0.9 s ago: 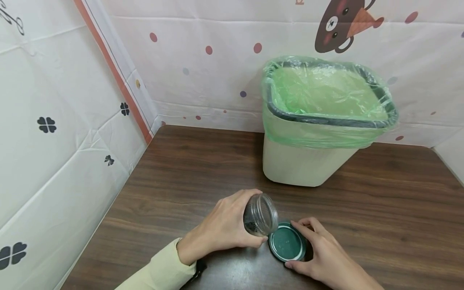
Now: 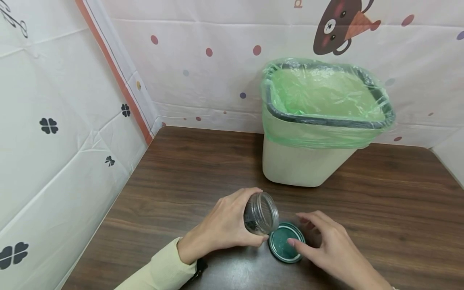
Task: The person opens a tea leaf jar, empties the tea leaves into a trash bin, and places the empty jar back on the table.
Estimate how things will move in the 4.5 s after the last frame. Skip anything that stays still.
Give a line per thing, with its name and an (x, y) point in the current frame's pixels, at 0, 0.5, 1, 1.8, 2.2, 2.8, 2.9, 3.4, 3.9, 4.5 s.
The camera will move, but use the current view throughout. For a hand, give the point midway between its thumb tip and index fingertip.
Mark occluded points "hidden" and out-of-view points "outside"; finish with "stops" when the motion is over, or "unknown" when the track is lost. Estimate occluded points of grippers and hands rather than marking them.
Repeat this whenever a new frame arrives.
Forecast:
clear glass jar: (261, 213) (262, 212) (262, 211) (262, 209) (262, 208) (261, 209) (261, 207) (261, 204) stops
dark tea leaves: (252, 223) (253, 222) (253, 221) (253, 219) (253, 218) (253, 218) (252, 216) (253, 214) (253, 212) (253, 210)
left hand: (267, 217) (267, 216) (268, 214) (267, 212) (268, 212) (268, 212) (267, 210) (267, 208) stops
right hand: (295, 230) (302, 221) (309, 216) (318, 208) (322, 204) (328, 195) (328, 194) (336, 188) (341, 184) (346, 180)

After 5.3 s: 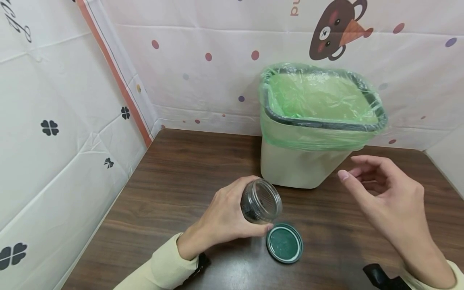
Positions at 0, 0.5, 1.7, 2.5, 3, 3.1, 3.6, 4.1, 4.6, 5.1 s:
clear glass jar: (261, 201) (261, 201) (264, 195) (265, 188) (265, 183) (265, 182) (264, 178) (264, 174) (263, 172) (261, 169)
dark tea leaves: (252, 210) (252, 210) (254, 204) (256, 196) (256, 192) (257, 191) (256, 187) (256, 183) (255, 181) (252, 178)
left hand: (268, 205) (268, 205) (272, 199) (272, 191) (273, 185) (273, 185) (272, 181) (272, 178) (271, 175) (270, 171)
right hand: (351, 170) (362, 159) (381, 142) (392, 129) (397, 124) (398, 123) (399, 116) (400, 112) (394, 107) (395, 105)

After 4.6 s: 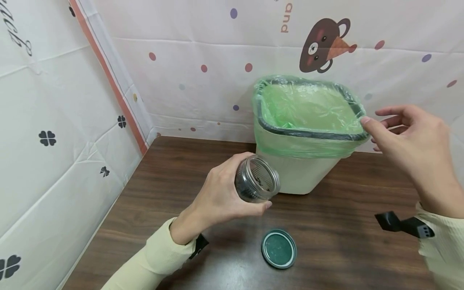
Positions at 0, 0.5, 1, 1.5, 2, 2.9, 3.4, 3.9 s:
clear glass jar: (257, 179) (255, 175) (254, 173) (250, 175) (246, 166) (250, 140) (252, 130) (252, 124)
dark tea leaves: (249, 188) (247, 184) (246, 182) (242, 183) (238, 175) (242, 148) (244, 139) (244, 132)
left hand: (264, 182) (263, 177) (262, 175) (258, 177) (254, 168) (256, 142) (259, 134) (253, 125)
right hand: (376, 117) (376, 116) (372, 113) (364, 112) (361, 108) (362, 114) stops

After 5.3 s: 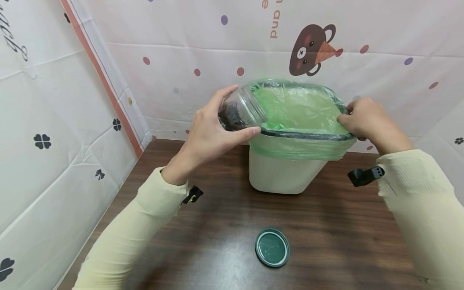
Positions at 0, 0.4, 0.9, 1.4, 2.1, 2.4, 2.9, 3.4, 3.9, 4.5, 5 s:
clear glass jar: (241, 110) (245, 107) (248, 103) (252, 101) (255, 100) (258, 99) (261, 98) (266, 98) (269, 99) (270, 100) (273, 101)
dark tea leaves: (233, 117) (235, 114) (237, 111) (247, 110) (250, 109) (253, 109) (255, 107) (259, 107) stops
left hand: (249, 108) (251, 108) (255, 104) (260, 100) (260, 101) (265, 98) (270, 95) (275, 95) (278, 98) stops

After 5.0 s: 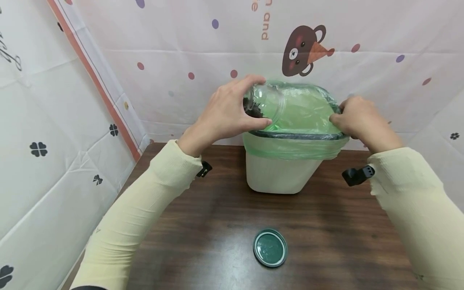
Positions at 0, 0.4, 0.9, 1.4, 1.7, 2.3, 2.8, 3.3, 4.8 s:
clear glass jar: (264, 102) (264, 104) (265, 105) (269, 105) (268, 105) (271, 105) (272, 99) (269, 99) (248, 100)
left hand: (270, 100) (270, 103) (272, 103) (274, 104) (275, 103) (279, 100) (281, 95) (276, 97) (254, 96)
right hand: (341, 120) (342, 120) (342, 120) (344, 120) (345, 120) (345, 120) (346, 120) (346, 120) (334, 113)

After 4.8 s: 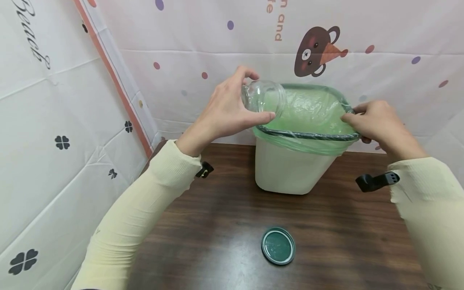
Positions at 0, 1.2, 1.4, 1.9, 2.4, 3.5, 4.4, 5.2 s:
clear glass jar: (263, 99) (248, 113) (246, 115) (242, 122) (235, 131) (232, 146) (231, 154) (232, 163)
left hand: (269, 96) (256, 112) (254, 115) (248, 123) (242, 132) (238, 144) (237, 153) (235, 163)
right hand: (347, 114) (348, 113) (349, 113) (351, 113) (352, 111) (357, 114) (360, 119) (362, 123)

